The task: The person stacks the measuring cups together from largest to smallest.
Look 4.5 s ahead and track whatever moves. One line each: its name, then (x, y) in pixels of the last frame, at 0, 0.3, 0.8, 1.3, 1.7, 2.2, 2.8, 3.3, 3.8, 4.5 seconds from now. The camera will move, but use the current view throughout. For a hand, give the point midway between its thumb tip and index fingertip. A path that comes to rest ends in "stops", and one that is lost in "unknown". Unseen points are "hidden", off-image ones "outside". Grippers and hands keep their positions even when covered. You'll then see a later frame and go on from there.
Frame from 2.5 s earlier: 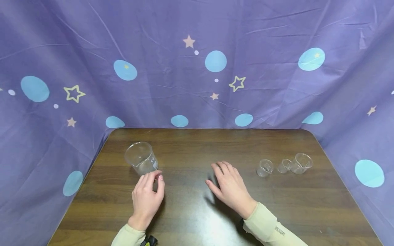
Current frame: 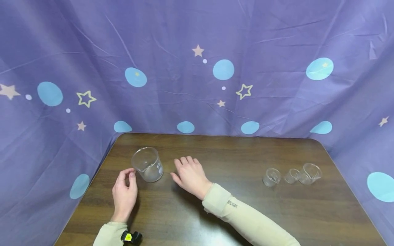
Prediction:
large glass beaker: (148, 165) (148, 165) (148, 165) (148, 165) (148, 165) (147, 165) (149, 165) (153, 166) (157, 166) (169, 166)
left hand: (127, 172) (126, 170) (125, 168) (126, 166) (127, 164) (130, 161) (131, 160) (134, 159) (138, 159) (151, 160)
right hand: (169, 167) (166, 166) (162, 165) (158, 163) (154, 165) (154, 165) (153, 165) (155, 164) (158, 162) (170, 161)

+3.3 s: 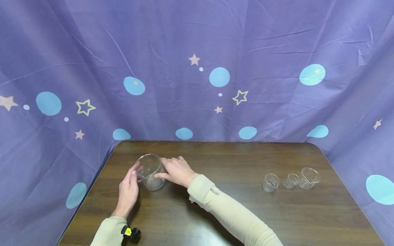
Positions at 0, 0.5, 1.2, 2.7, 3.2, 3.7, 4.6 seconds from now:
large glass beaker: (151, 172) (155, 172) (167, 172) (190, 176) (197, 178) (206, 181) (214, 185)
left hand: (132, 166) (137, 166) (149, 167) (173, 172) (183, 174) (191, 176) (201, 179)
right hand: (153, 170) (156, 169) (168, 167) (192, 171) (200, 174) (209, 176) (218, 181)

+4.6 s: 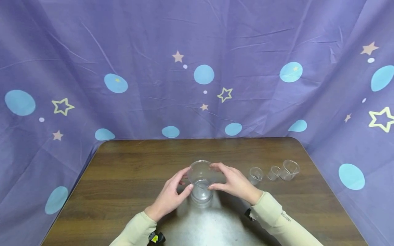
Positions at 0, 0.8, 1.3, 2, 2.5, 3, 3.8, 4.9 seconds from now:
large glass beaker: (201, 181) (205, 187) (206, 192) (207, 196) stops
left hand: (188, 176) (195, 184) (197, 189) (200, 192) (200, 193) stops
right hand: (205, 177) (209, 184) (209, 189) (210, 193) (209, 194) (210, 195) (210, 196) (229, 189)

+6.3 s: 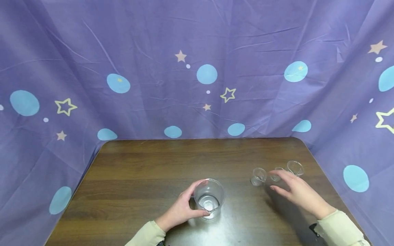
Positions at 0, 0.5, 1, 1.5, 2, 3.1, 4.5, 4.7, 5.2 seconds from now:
medium glass beaker: (294, 169) (294, 169) (294, 169) (294, 169) (294, 169) (293, 170) (297, 175) (296, 176) (293, 179)
right hand: (266, 180) (275, 176) (283, 172) (288, 170) (290, 170) (289, 168) (291, 171) (291, 171) (288, 173)

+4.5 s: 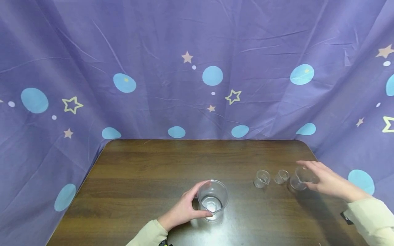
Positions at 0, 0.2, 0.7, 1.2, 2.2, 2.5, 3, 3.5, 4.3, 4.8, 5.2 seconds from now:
medium glass beaker: (302, 178) (301, 179) (298, 181) (294, 183) (286, 183) (283, 184) (278, 187) (269, 188) (261, 189) (251, 190) (247, 190)
right hand: (296, 174) (295, 174) (292, 176) (287, 177) (281, 180) (279, 183) (273, 184) (266, 184) (255, 186) (247, 187) (242, 188)

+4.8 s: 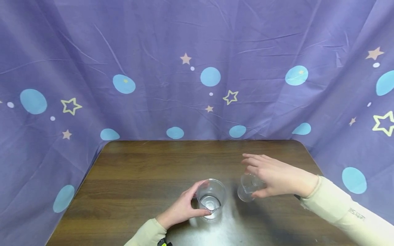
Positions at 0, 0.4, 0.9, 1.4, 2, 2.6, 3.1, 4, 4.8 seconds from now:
medium glass beaker: (249, 187) (245, 187) (237, 189) (227, 189) (216, 192) (213, 194) (212, 195) (211, 197) (212, 198)
right hand: (245, 185) (240, 185) (232, 187) (223, 186) (211, 190) (210, 193) (206, 196) (206, 198) (204, 198)

